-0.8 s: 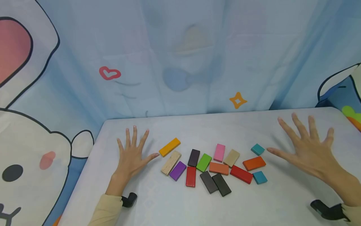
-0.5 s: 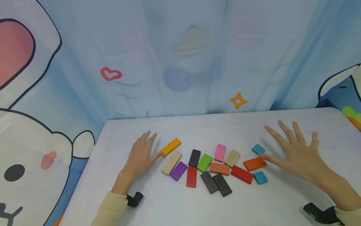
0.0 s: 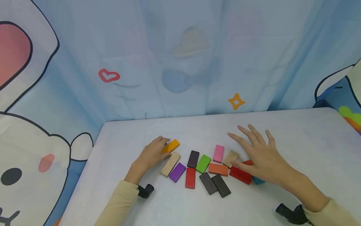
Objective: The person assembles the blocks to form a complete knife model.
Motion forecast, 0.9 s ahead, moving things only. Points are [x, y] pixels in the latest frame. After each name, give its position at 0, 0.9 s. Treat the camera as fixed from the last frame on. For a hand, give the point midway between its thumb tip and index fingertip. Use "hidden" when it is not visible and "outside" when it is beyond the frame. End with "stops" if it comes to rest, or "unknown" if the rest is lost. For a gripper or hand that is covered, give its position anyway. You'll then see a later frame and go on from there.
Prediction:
yellow long block: [170, 148] [175, 138]
left hand: [181, 146] [186, 137]
right hand: [239, 147] [203, 156]

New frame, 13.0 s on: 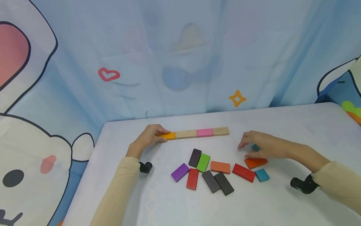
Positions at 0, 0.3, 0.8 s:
right hand: [249, 154] [257, 167] [264, 165]

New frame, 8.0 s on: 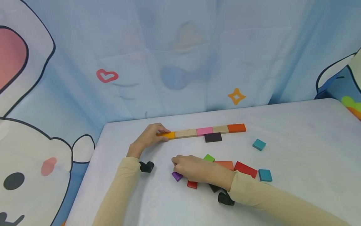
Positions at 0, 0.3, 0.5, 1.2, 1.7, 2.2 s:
purple block: [179, 175] [179, 173] [182, 169] [191, 136] [195, 139] [197, 139]
right hand: [189, 172] [190, 172] [192, 167] [199, 137] [202, 140] [207, 136]

